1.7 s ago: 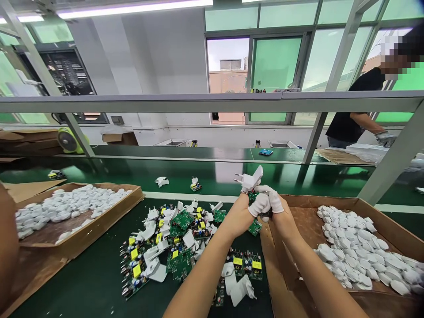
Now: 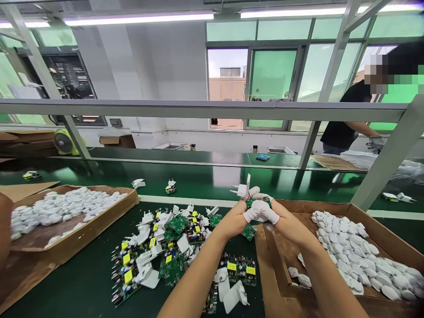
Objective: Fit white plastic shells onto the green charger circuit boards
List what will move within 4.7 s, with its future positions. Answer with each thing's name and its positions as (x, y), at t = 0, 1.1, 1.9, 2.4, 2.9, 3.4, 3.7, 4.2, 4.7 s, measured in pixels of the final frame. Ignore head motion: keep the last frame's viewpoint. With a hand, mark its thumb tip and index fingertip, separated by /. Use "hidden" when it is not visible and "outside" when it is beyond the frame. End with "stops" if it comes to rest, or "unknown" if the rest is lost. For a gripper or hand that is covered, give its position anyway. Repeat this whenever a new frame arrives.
green charger circuit board with white plug: (252, 200) (240, 197) (235, 189) (242, 196) (245, 195) (246, 197) (248, 200) (251, 202) (251, 203)
left hand: (263, 209)/(265, 189) (244, 187)/(250, 196) (248, 197)/(245, 189) (254, 202)/(250, 195) (257, 204)/(252, 196) (258, 207)/(255, 199) (261, 209)/(257, 202) (257, 213)/(257, 199) (258, 209)/(256, 192)
right hand: (257, 205)/(249, 203) (258, 216)/(255, 207) (320, 255)/(305, 254) (328, 282)/(323, 289) (347, 313)/outside (328, 293)/(326, 302) (318, 266)/(311, 266) (261, 202)/(257, 189) (260, 203)/(251, 193)

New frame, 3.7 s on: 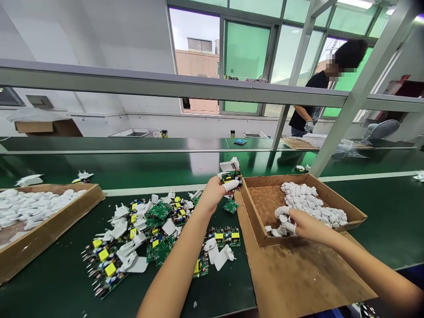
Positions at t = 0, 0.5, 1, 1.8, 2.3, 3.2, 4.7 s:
green charger circuit board with white plug: (231, 177) (233, 178) (233, 179) (230, 174) (234, 173) (240, 176) (230, 168)
left hand: (243, 182)/(239, 178) (239, 187)/(239, 175) (239, 184)/(237, 169) (222, 164)/(220, 162) (229, 170)/(231, 166) (232, 175)/(238, 168) (93, 160)/(114, 160)
right hand: (285, 219)/(280, 221) (242, 176)/(238, 166) (242, 177)/(233, 170) (229, 182)/(234, 158) (234, 180)/(237, 161) (242, 191)/(243, 157) (229, 172)/(232, 166)

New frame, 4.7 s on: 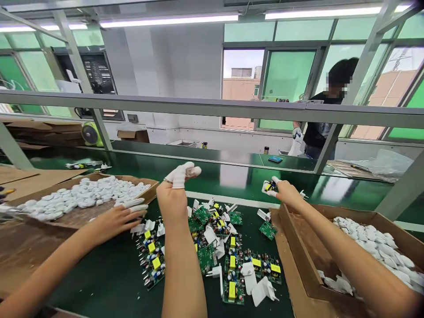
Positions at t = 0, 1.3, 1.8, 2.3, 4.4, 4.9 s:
green charger circuit board with white plug: (270, 187) (247, 183) stops
green charger circuit board with white plug: hidden (235, 184) (253, 188) (263, 191) (281, 194) (282, 193)
left hand: (180, 166)/(189, 167) (235, 181)/(236, 180) (253, 186)/(254, 182) (261, 177)/(268, 182) (278, 189)/(278, 183) (289, 197)/(286, 190)

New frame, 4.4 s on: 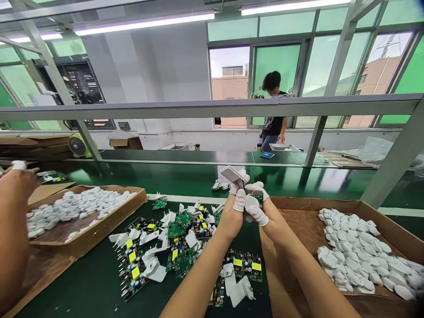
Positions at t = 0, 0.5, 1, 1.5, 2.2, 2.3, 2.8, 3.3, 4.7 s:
green charger circuit board with white plug: (248, 193) (247, 191) (249, 195) (244, 187) (247, 191) (252, 189) (236, 195) (237, 190) (252, 194)
white plastic shell: (251, 203) (256, 207) (259, 210) (251, 203) (256, 201) (260, 196) hidden hidden hidden
left hand: (242, 188)/(249, 180) (249, 195)/(256, 187) (268, 217)/(264, 186) (247, 189)/(253, 182) (259, 199)/(256, 183) (247, 187)/(246, 180) (239, 190)/(241, 183) (233, 186)/(237, 183) (260, 198)/(250, 182)
right hand: (248, 205)/(242, 184) (258, 202)/(244, 193) (265, 194)/(246, 193) (245, 206)/(239, 189) (264, 187)/(247, 189) (265, 184)/(252, 183) (299, 201)/(302, 199) (327, 216)/(331, 213) (271, 192)/(266, 175)

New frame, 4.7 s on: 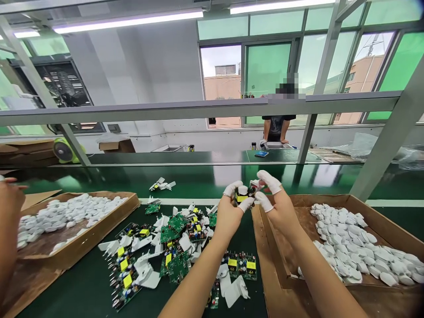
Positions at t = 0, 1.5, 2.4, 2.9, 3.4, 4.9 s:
green charger circuit board with white plug: (244, 194) (258, 199) (183, 192) stops
green charger circuit board with white plug: hidden hidden (225, 219) (221, 224) (236, 212) (248, 194)
left hand: (252, 198)/(242, 183) (254, 203)/(256, 192) (226, 221)/(228, 216) (224, 217)/(221, 213) (232, 215)/(230, 213) (247, 188)/(245, 182)
right hand: (261, 192)/(257, 175) (257, 205)/(256, 182) (272, 201)/(277, 199) (312, 258)/(308, 252) (352, 257)/(338, 257) (225, 189)/(224, 180)

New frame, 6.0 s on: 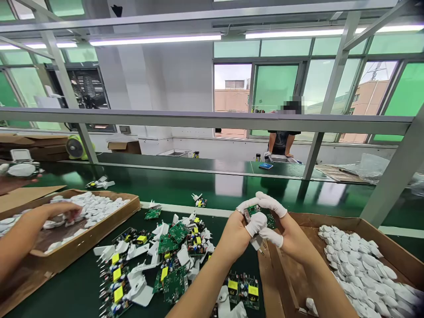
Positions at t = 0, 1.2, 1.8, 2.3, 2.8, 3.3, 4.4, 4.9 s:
green charger circuit board with white plug: (260, 217) (258, 214) (262, 220) (263, 224) (262, 227) (268, 231) (240, 206) (255, 218)
left hand: (267, 215)/(260, 199) (263, 214)/(266, 217) (279, 233)/(278, 224) (264, 213)/(269, 211) (258, 214)/(265, 213) (249, 207)/(248, 203) (242, 207)/(245, 202) (263, 228)/(259, 211)
right hand: (257, 230)/(252, 203) (261, 218)/(252, 200) (269, 215)/(255, 211) (260, 230)/(252, 207) (261, 219)/(249, 211) (271, 226)/(261, 211) (343, 240)/(349, 244) (304, 220)/(295, 207)

